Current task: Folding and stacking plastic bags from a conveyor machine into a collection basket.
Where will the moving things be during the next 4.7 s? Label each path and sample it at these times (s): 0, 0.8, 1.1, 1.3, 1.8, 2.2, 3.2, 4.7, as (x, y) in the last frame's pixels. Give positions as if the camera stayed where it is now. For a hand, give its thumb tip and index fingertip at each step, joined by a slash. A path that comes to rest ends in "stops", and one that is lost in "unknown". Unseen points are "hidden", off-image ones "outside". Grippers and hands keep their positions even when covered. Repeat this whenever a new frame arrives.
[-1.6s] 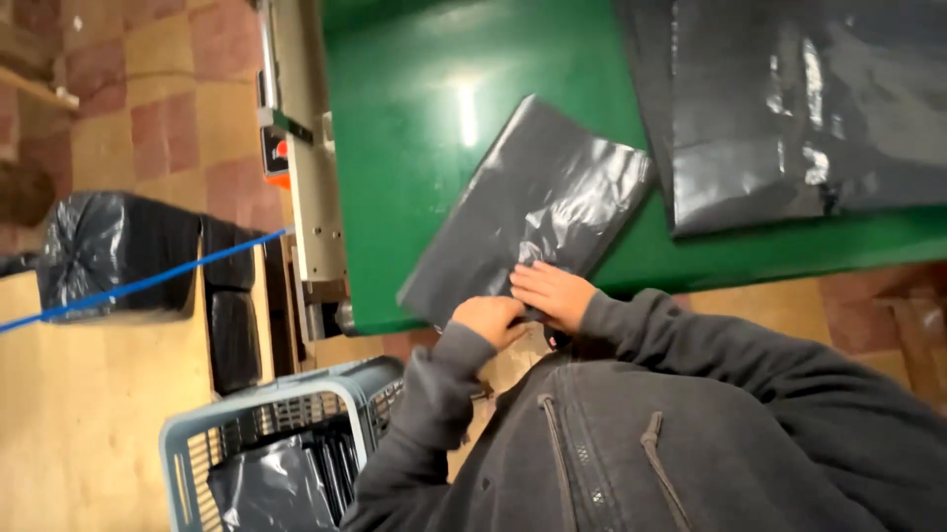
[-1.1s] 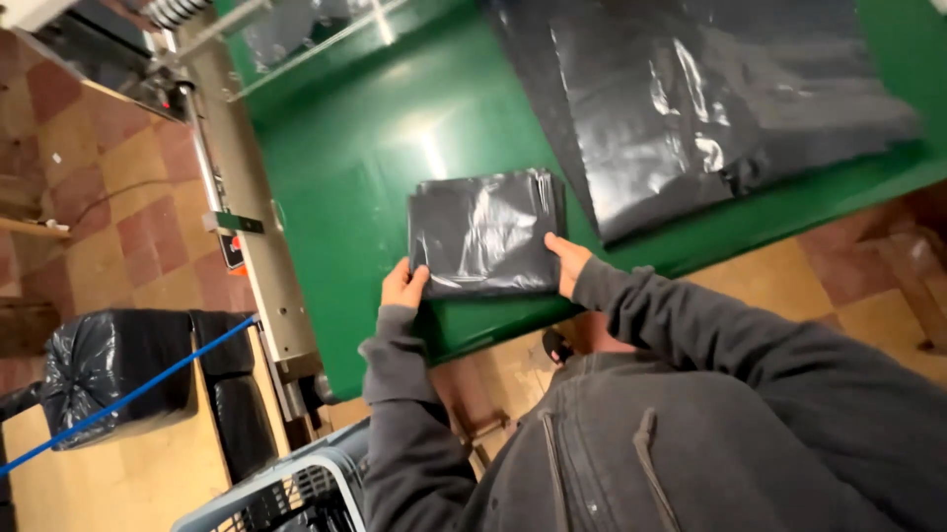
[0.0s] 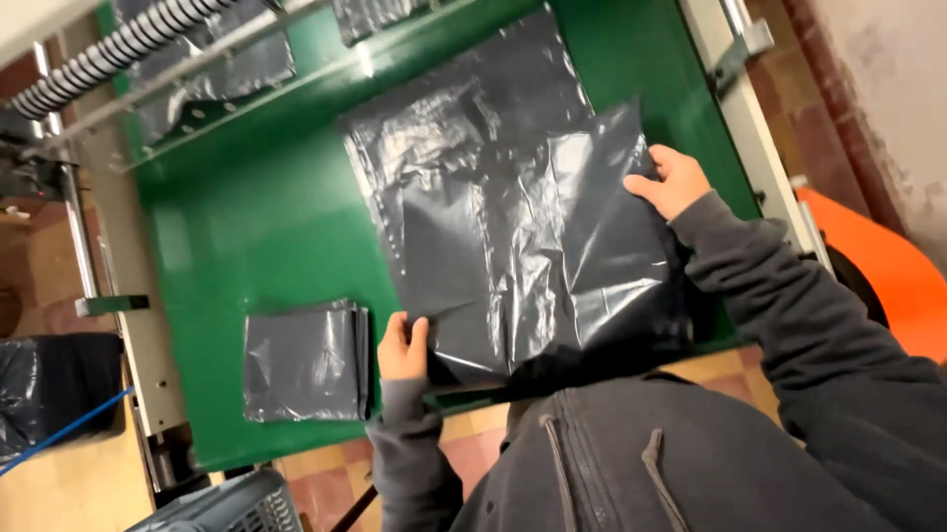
black plastic bag bundle: (518, 236) (495, 213) (513, 275) (498, 302) (521, 299) (530, 298) (615, 269) (360, 412)
left hand: (425, 321)/(418, 321) (537, 275)/(517, 226) (374, 274)/(424, 237) (334, 305)/(372, 281) (452, 386)/(423, 380) (478, 392)/(467, 366) (523, 268)/(510, 280) (330, 371)/(328, 368)
right hand: (620, 186)/(635, 180) (537, 94)/(541, 60) (551, 233)/(557, 229) (612, 317)/(623, 305) (672, 329)/(684, 287) (534, 400)/(518, 344) (672, 304)/(678, 289) (394, 435)/(361, 390)

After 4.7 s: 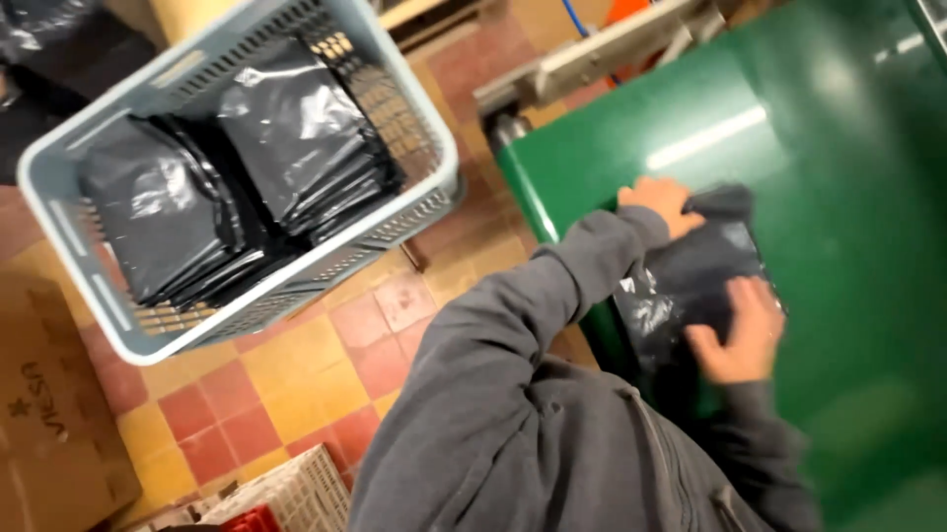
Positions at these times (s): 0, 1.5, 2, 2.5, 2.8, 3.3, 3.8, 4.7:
black plastic bag bundle: hidden (799, 113) (799, 113) (651, 179) (611, 245) (819, 174) (754, 152) (723, 192)
black plastic bag bundle: hidden (875, 388) (875, 388) (714, 413) (690, 441) (758, 436) stops
left hand: (705, 217)/(681, 197) (461, 227)/(475, 232) (526, 207)/(521, 218) (484, 186)/(478, 190) (409, 218)/(436, 219) outside (618, 98)/(607, 80) (652, 97)/(647, 75)
right hand: (678, 327)/(716, 277) (558, 383)/(555, 378) (624, 431)/(615, 423) (589, 446)/(589, 448) outside (625, 291)/(673, 283) (682, 287)/(680, 291) (831, 235)/(843, 241)

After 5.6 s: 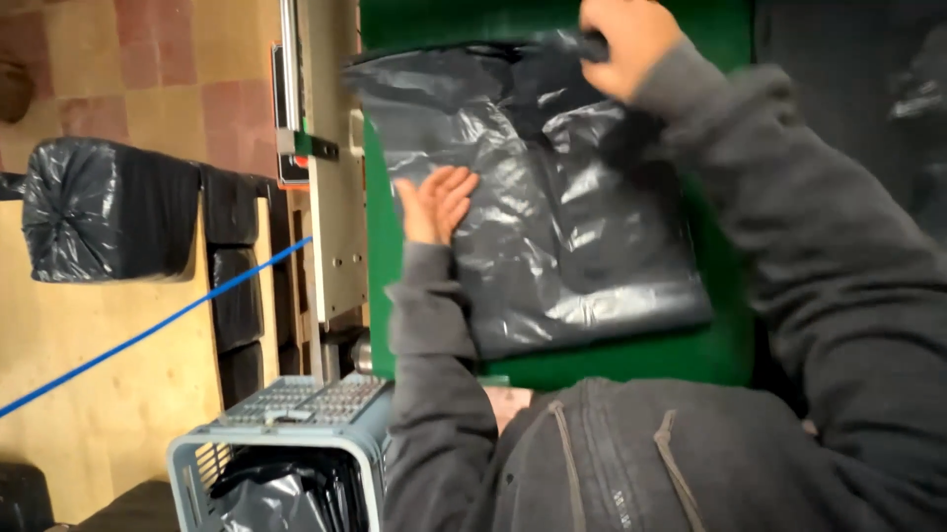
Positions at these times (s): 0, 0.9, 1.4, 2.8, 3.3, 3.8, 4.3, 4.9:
black plastic bag bundle: (540, 207) (506, 234) (501, 278) (539, 255) stops
black plastic bag bundle: (858, 103) (858, 103) (858, 103) (700, 173) (749, 52) (746, 60) (752, 86) (746, 126)
left hand: (393, 186)/(452, 168) (451, 294)/(403, 258) (439, 327)/(465, 339) (703, 273)/(673, 266) outside (677, 148)/(657, 151) (731, 203)/(697, 174) (901, 65)/(895, 37)
right hand: (593, 72)/(592, 50) (559, 194)/(581, 136) (527, 339)/(505, 331) (925, 316)/(938, 310) outside outside outside outside

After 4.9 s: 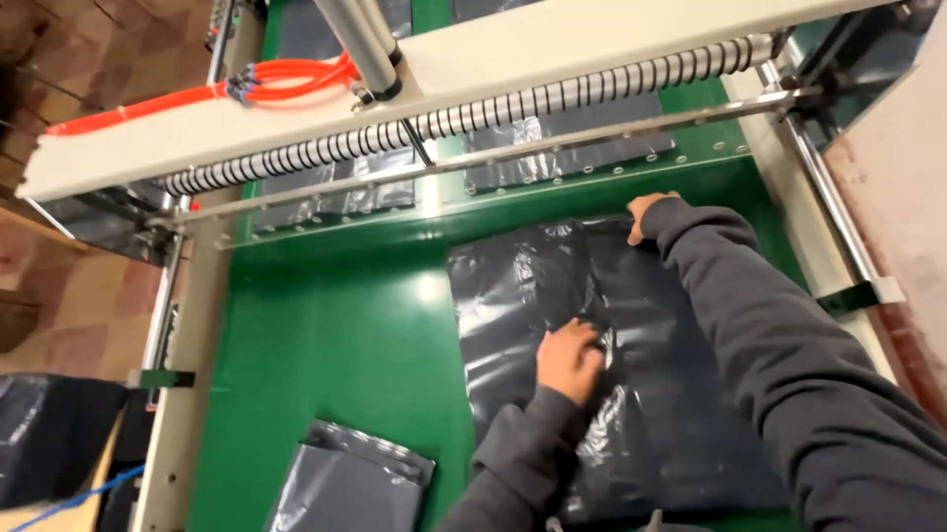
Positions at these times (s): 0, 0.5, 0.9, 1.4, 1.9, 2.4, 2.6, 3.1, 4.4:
black plastic bag bundle: (599, 362) (591, 454) (587, 492) outside (740, 515) outside outside outside hidden
left hand: (602, 355)/(596, 333) (420, 390)/(465, 381) outside (608, 451)/(633, 505) (656, 453)/(643, 447) outside (371, 530)/(359, 519) (393, 521)/(378, 506) outside
right hand: (631, 241)/(637, 219) (719, 504)/(688, 482) outside/(673, 509) outside outside outside outside outside/(491, 481) outside

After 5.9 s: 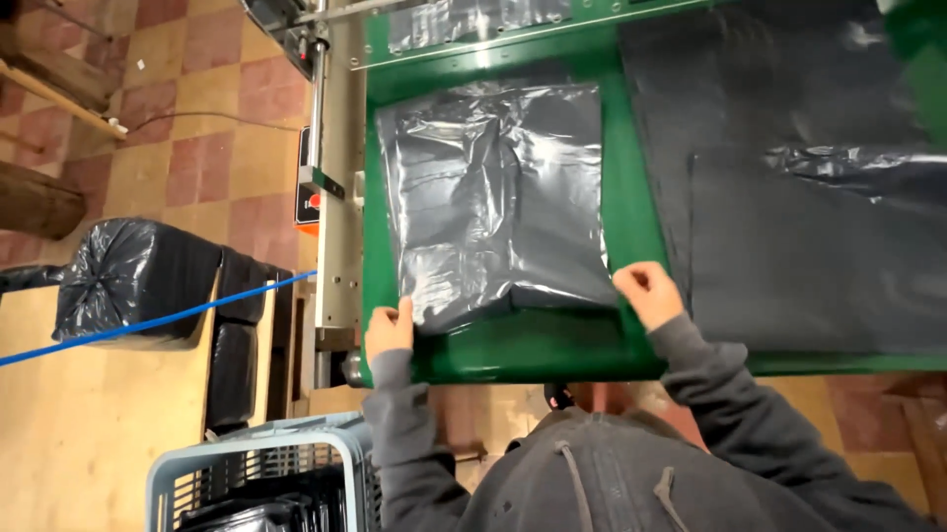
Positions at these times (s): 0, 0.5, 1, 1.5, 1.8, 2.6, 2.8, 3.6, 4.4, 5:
black plastic bag bundle: (496, 204) (512, 202) (519, 215) (526, 204) (529, 249) (552, 302) (545, 277) (494, 290) stops
black plastic bag bundle: (799, 185) (799, 185) (799, 185) (799, 185) (799, 185) (799, 185) (799, 185) (734, 181) (701, 135) (736, 167)
left hand: (408, 294)/(395, 309) (426, 313)/(416, 324) (407, 193)/(399, 196) (527, 226)/(518, 185) (437, 259)/(425, 247) (522, 329)/(531, 332) (458, 265)/(480, 279) (715, 203)/(692, 178) (730, 138)/(710, 101) (617, 74)/(663, 77)
right hand: (614, 273)/(628, 268) (636, 262)/(646, 257) (564, 106)/(577, 66) (559, 119)/(550, 96) (631, 257)/(605, 247) (563, 392)/(549, 357) (598, 306)/(597, 320) (925, 141)/outside outside (883, 28)/outside

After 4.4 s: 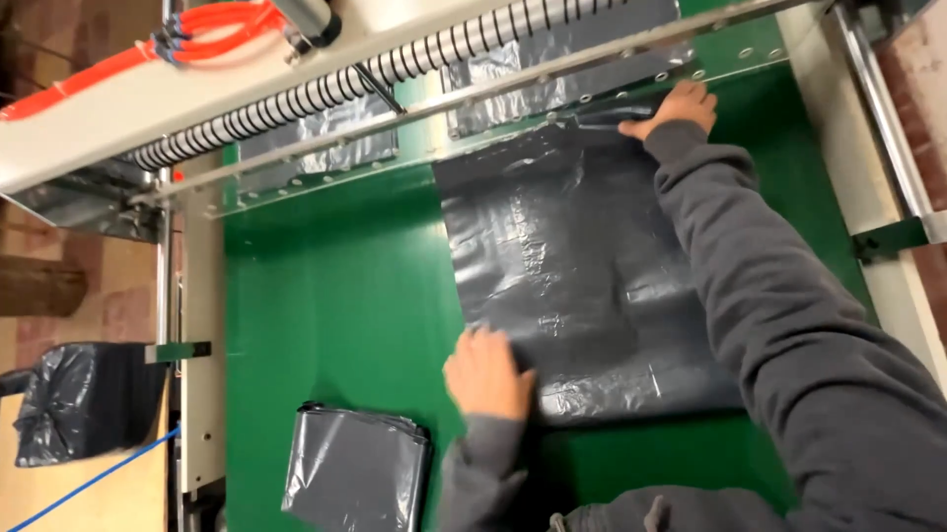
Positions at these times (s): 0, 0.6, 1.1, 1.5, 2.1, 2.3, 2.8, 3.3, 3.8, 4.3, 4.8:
black plastic bag bundle: (357, 467) (357, 467) (357, 467) (357, 467) (357, 467) (357, 467) (357, 467) (329, 511) outside outside outside
black plastic bag bundle: (584, 266) (609, 319) (565, 317) (593, 330) (639, 335) (704, 326) (600, 332) (531, 346) (531, 327) outside outside
left hand: (528, 377)/(499, 338) (410, 292)/(477, 275) (474, 492)/(445, 439) (524, 498)/(518, 497) (563, 409)/(545, 409) (590, 419)/(563, 415) outside (387, 492)/(364, 492) (412, 451)/(368, 455) outside outside
right hand: (625, 124)/(685, 91) (640, 318)/(630, 286) (615, 497)/(602, 449) outside/(541, 493) (717, 443)/(713, 437) (744, 449)/(744, 447) (610, 474)/(614, 469) outside outside outside outside

